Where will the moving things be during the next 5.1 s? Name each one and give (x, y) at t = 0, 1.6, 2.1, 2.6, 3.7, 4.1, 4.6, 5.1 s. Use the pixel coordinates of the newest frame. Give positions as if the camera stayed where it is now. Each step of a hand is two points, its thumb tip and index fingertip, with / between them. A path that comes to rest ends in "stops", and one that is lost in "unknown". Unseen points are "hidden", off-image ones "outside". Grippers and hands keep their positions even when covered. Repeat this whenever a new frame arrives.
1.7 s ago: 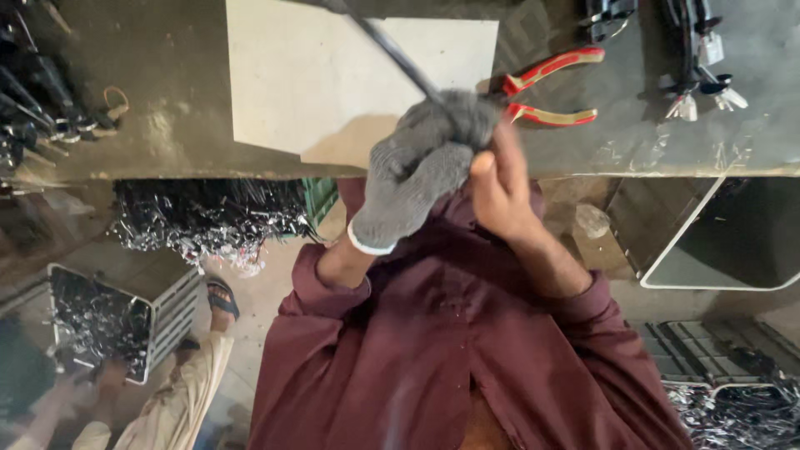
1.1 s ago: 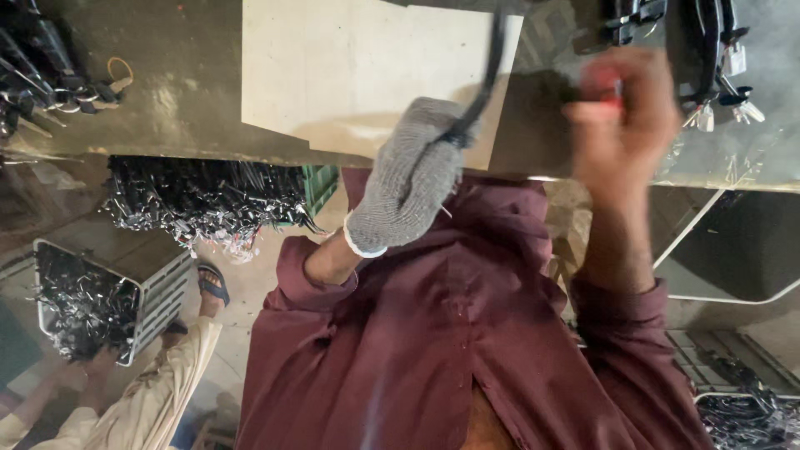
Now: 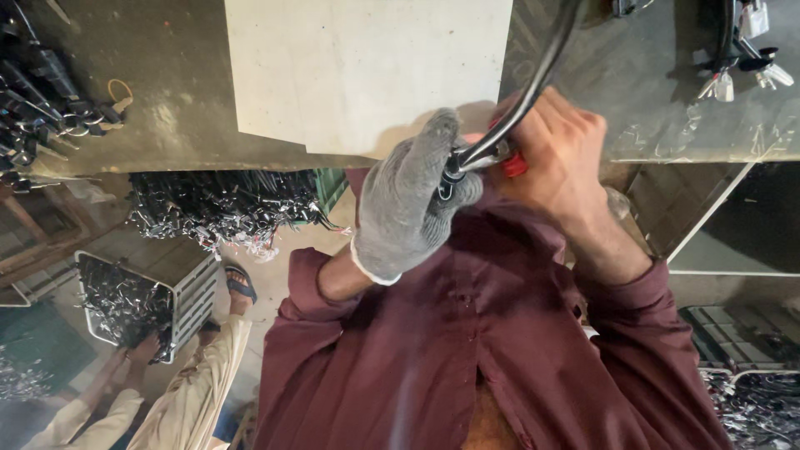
red and yellow long-nose pliers: (502, 153) (516, 84) stops
black ignition switch with cable: hidden hidden (566, 94) (367, 318) (484, 127) (418, 131) (415, 127) (441, 89)
left hand: (472, 186)/(444, 117) (326, 76)/(249, 7) (534, 180)/(520, 108) (442, 142)/(444, 95) (504, 147)/(509, 125) (453, 148)/(432, 110) (486, 155)/(472, 118) (476, 143)/(472, 94)

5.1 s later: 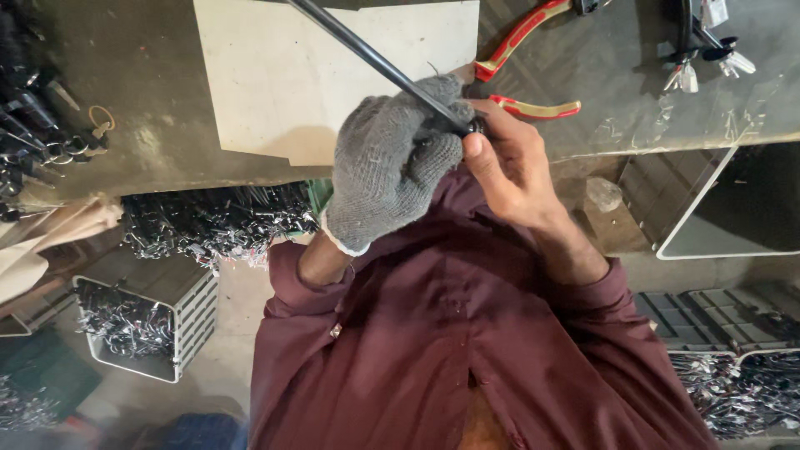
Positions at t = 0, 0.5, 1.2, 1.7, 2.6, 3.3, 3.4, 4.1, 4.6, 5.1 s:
red and yellow long-nose pliers: (490, 86) (490, 86) (490, 86) (549, 62) (484, 138) (481, 165) (479, 141) (472, 130) (494, 64) (494, 64)
black ignition switch with cable: (419, 94) (406, 115) (420, 72) (448, 102) (455, 125) (477, 130) (465, 121) (458, 111) hidden hidden
left hand: (457, 145)/(449, 98) (460, 169)/(463, 117) (430, 146)/(433, 88) (429, 154)/(439, 128) (466, 178)/(421, 93) (435, 150)/(430, 111) (442, 165)/(420, 94) (446, 155)/(407, 76) (276, 85)/(160, 31) (437, 92)/outside
right hand: (475, 140)/(459, 122) (456, 148)/(427, 129) (445, 153)/(455, 97) (515, 107)/(546, 59) (485, 138)/(496, 111) (463, 163)/(483, 139) (458, 140)/(484, 123) (453, 111)/(483, 98) unknown

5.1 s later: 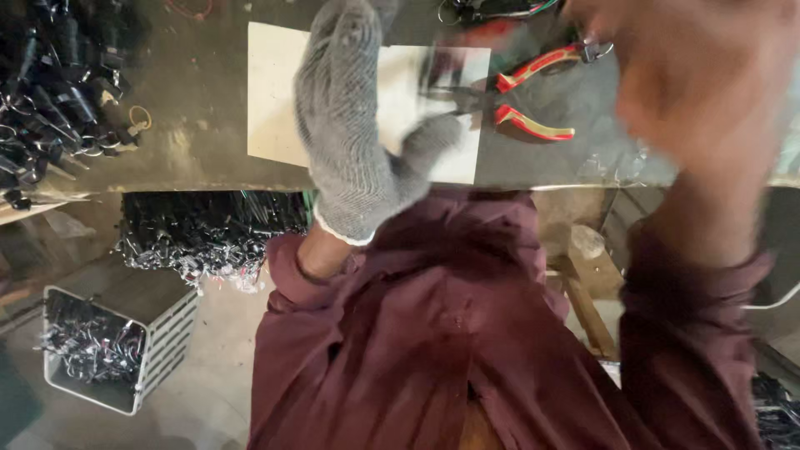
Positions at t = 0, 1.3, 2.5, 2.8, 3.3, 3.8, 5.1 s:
black ignition switch with cable: (481, 37) (415, 164) (545, 207) (441, 126) (410, 141) (396, 167) (395, 157)
left hand: (454, 115)/(390, 25) (342, 156)/(323, 126) (502, 245)/(508, 240) (443, 165)/(471, 135) (453, 164)/(446, 141) (470, 179)/(456, 153) (457, 183)/(446, 156)
right hand: (613, 53)/outside (445, 189)/(455, 179) outside/(754, 121) (506, 141)/(499, 117) (474, 183)/(473, 147) (472, 174)/(474, 141) (458, 188)/(461, 153)

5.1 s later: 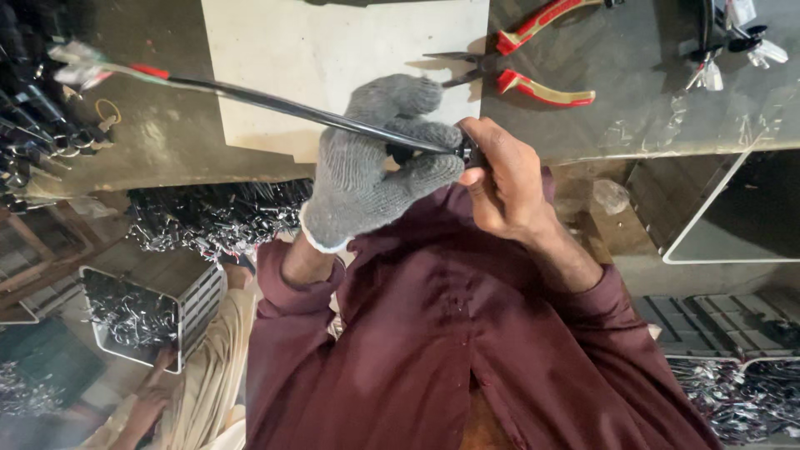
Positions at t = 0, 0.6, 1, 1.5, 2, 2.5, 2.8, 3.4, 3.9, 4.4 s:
red and yellow long-nose pliers: (504, 63) (504, 63) (504, 63) (504, 63) (504, 63) (574, 75) (484, 148) (472, 156) (477, 157) (480, 164)
black ignition switch with cable: (388, 136) (384, 131) (430, 96) (397, 202) (415, 71) (452, 126) (481, 156) (472, 154) (464, 133) (498, 191)
left hand: (457, 163)/(444, 133) (450, 155)/(435, 104) (469, 160)/(448, 118) (445, 219)/(454, 189) (418, 125)/(422, 75) (431, 166)/(439, 140) (450, 209)/(441, 130) (462, 200)/(424, 127) (436, 162)/(408, 112) (460, 240)/(465, 168)
right hand: (460, 166)/(462, 126) (456, 159)/(459, 117) (481, 140)/(467, 146) (459, 200)/(433, 191) (410, 196)/(452, 83) (609, 92)/(547, 59) (460, 143)/(488, 127) (465, 154)/(474, 129) (470, 164)/(494, 137) (440, 167)/(480, 147)

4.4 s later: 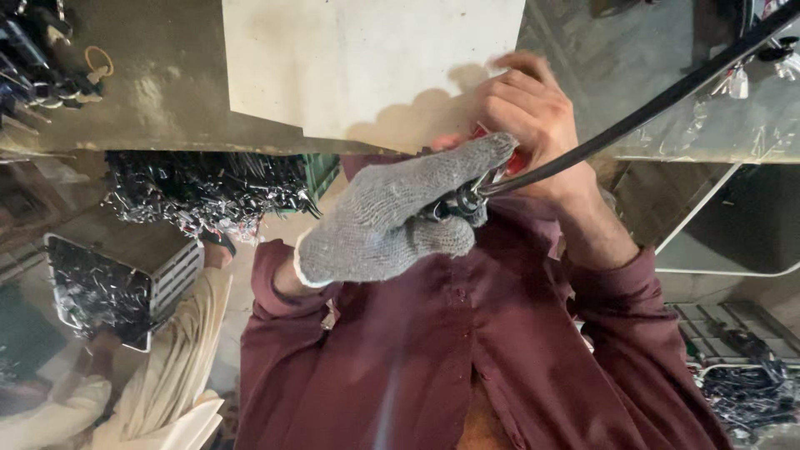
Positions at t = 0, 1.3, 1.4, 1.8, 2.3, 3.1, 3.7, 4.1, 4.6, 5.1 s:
red and yellow long-nose pliers: (502, 153) (541, 58) stops
black ignition switch with cable: hidden hidden (521, 49) (580, 66) (440, 137) (544, 201) (439, 125) (414, 151) (424, 80) (429, 71)
left hand: (470, 230)/(485, 156) (442, 76)/outside (471, 89)/outside (509, 155)/(500, 118) (413, 124)/(406, 117) (527, 203)/(533, 181) (479, 144)/(474, 107) (492, 150)/(494, 113) (486, 125)/(482, 92) (481, 148)/(493, 104)

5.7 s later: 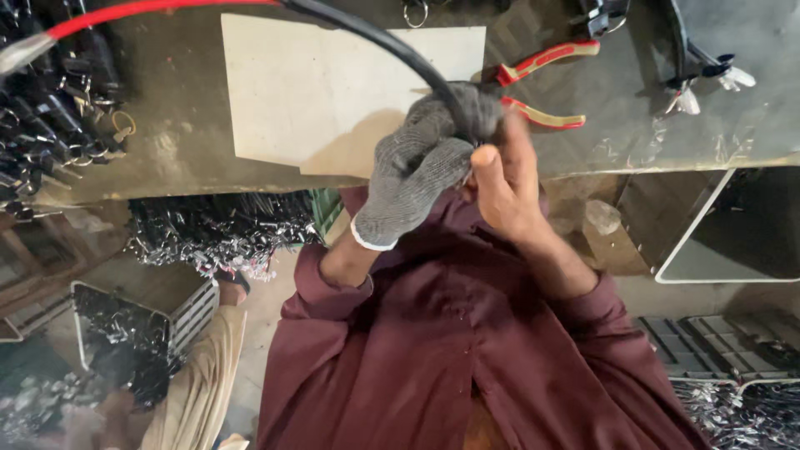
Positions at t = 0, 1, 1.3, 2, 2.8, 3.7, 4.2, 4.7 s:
red and yellow long-nose pliers: (505, 90) (495, 150) (498, 160) (496, 169) (499, 175) (487, 88) stops
black ignition switch with cable: (440, 85) (495, 156) (491, 167) (477, 147) (506, 193) (238, 116) hidden hidden
black ignition switch with cable: hidden hidden hidden hidden hidden hidden (478, 21) (455, 159)
left hand: (458, 158)/(462, 129) (448, 184)/(448, 129) (449, 214)/(461, 145) (456, 188)/(428, 135) (466, 226)/(466, 150) (261, 112)/(196, 51) (455, 97)/(405, 14) (436, 160)/(452, 143)
right hand: (487, 152)/(471, 128) (463, 153)/(495, 139) (464, 157)/(506, 142) (486, 175)/(511, 153) (449, 169)/(480, 145) (491, 111)/(520, 66) (593, 20)/outside (469, 217)/(429, 208)

